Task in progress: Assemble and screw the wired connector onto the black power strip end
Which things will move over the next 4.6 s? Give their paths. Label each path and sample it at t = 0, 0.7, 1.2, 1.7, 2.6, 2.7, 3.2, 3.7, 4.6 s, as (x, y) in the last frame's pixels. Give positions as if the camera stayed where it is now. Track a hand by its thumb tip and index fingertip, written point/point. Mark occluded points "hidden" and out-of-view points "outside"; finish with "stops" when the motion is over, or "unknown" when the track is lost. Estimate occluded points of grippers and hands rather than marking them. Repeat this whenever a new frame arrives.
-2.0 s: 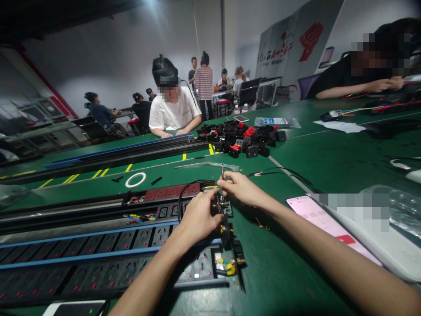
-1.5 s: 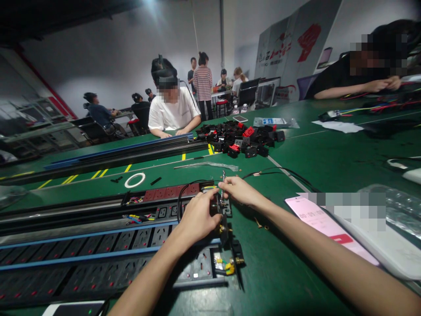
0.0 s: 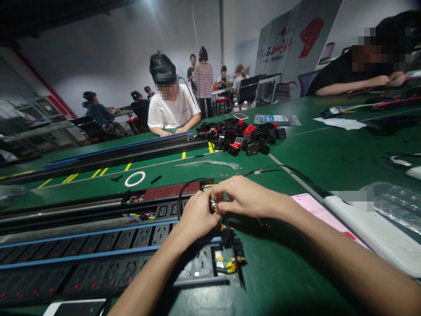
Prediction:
small silver wrench: (214, 205) (223, 184) (214, 183) (210, 188) (217, 179) (220, 178) (219, 174) (210, 193) (224, 183)
left hand: (217, 209)/(221, 200) (219, 214)/(220, 188) (221, 211)/(219, 193) (220, 211)/(217, 202) (221, 212)/(219, 190) (221, 213)/(219, 188) (222, 212)/(218, 188) (219, 210)/(219, 201) (221, 213)/(219, 187)
right hand: (220, 206)/(214, 208) (219, 183)/(225, 191) (214, 188)/(216, 189) (212, 194)/(214, 198) (215, 184)/(219, 188) (216, 182)/(222, 187) (219, 177)/(223, 183) (213, 199)/(215, 200) (218, 183)/(227, 191)

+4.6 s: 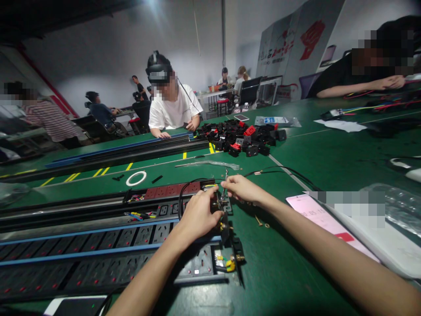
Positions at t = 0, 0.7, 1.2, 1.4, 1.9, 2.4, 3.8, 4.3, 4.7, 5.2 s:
small silver wrench: (225, 183) (217, 179) (216, 209) (212, 202) (221, 180) (217, 178) (226, 175) (214, 183) (210, 198) (211, 192)
left hand: (221, 213)/(219, 187) (222, 212)/(219, 190) (218, 209)/(221, 200) (218, 208)/(221, 199) (221, 212)/(219, 187) (222, 211)/(218, 189) (221, 212)/(218, 187) (220, 212)/(219, 196) stops
right hand: (219, 183)/(228, 191) (217, 184)/(219, 185) (220, 208)/(219, 209) (217, 205)/(217, 205) (217, 182)/(223, 187) (216, 179)/(219, 183) (222, 177)/(226, 184) (216, 190)/(217, 193) (215, 203)/(216, 203) (214, 198)/(216, 200)

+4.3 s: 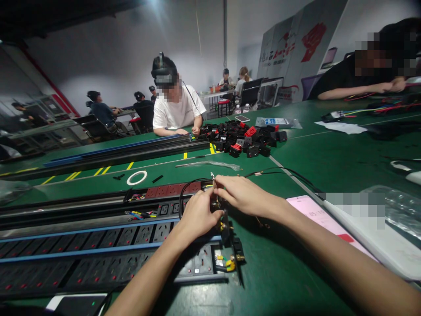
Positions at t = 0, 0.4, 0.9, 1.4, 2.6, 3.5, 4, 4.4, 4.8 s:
small silver wrench: (214, 183) (211, 198) (212, 192) (224, 185) (211, 199) (226, 174) (212, 190) (216, 182) (224, 187)
left hand: (221, 212)/(219, 196) (218, 210)/(222, 198) (221, 211)/(220, 196) (221, 213)/(220, 188) (219, 209)/(221, 198) (221, 213)/(219, 187) (220, 210)/(220, 198) (221, 212)/(220, 194) (221, 213)/(219, 187)
right hand: (216, 190)/(218, 193) (216, 203)/(217, 203) (215, 198)/(217, 200) (221, 185)/(228, 192) (217, 202)/(217, 202) (221, 176)/(227, 182) (217, 197)/(217, 199) (217, 189)/(219, 193) (221, 185)/(229, 193)

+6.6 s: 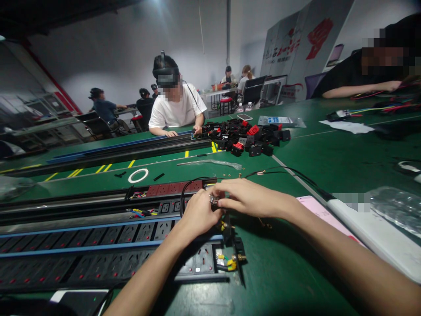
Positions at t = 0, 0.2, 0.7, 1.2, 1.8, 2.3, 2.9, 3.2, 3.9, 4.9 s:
small silver wrench: (214, 202) (211, 195) (220, 185) (224, 179) (228, 174) (216, 185) (222, 177) (224, 186) (218, 179) (223, 188)
left hand: (221, 208)/(221, 198) (221, 208)/(222, 197) (222, 211)/(222, 192) (222, 212)/(222, 187) (223, 212)/(220, 186) (222, 210)/(221, 194) (222, 211)/(222, 186) (222, 212)/(220, 186) (223, 211)/(221, 190) (222, 212)/(221, 186)
right hand: (218, 202)/(216, 202) (217, 200)/(217, 200) (221, 194)/(223, 196) (222, 183)/(227, 189) (224, 178)/(229, 184) (220, 193)/(221, 196) (222, 182)/(226, 188) (223, 187)/(231, 194) (219, 186)/(221, 190) (221, 187)/(229, 192)

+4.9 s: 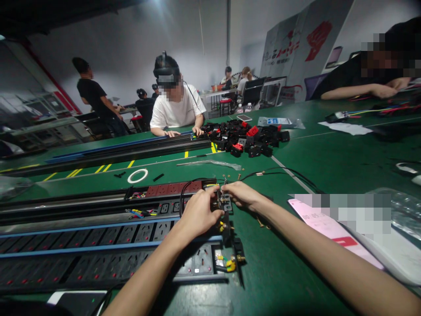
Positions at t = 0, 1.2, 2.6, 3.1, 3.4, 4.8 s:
small silver wrench: (222, 189) (214, 190) (222, 175) (222, 178) (223, 184) (214, 189)
left hand: (221, 212)/(220, 187) (220, 210)/(220, 195) (221, 212)/(220, 188) (219, 212)/(221, 188) (219, 212)/(221, 187) (221, 210)/(221, 197)
right hand: (221, 187)/(228, 192) (219, 196)/(218, 200) (220, 181)/(221, 185) (220, 183)/(223, 188) (221, 185)/(227, 190) (219, 197)/(220, 197)

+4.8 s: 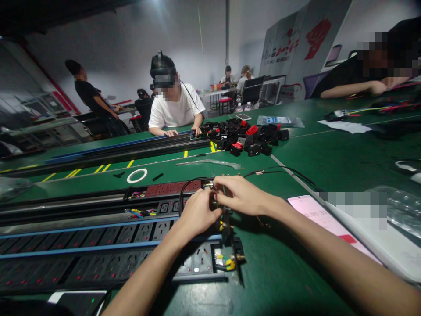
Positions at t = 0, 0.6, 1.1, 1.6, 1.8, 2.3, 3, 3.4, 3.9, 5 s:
small silver wrench: (213, 188) (220, 176) (223, 185) (224, 188) (224, 188) (223, 185) (221, 177) (221, 176) (240, 170) (237, 184)
left hand: (221, 209)/(220, 196) (222, 211)/(221, 187) (222, 213)/(221, 188) (222, 212)/(222, 189) (222, 212)/(222, 188) (222, 212)/(221, 186) (223, 211)/(221, 187) (223, 210)/(221, 185) stops
right hand: (219, 196)/(219, 197) (219, 181)/(221, 176) (222, 185)/(225, 176) (224, 187)/(222, 177) (224, 188)/(221, 177) (222, 186)/(221, 171) (222, 183)/(221, 156) (220, 181)/(226, 161) (238, 169)/(236, 157) (252, 206)/(241, 194)

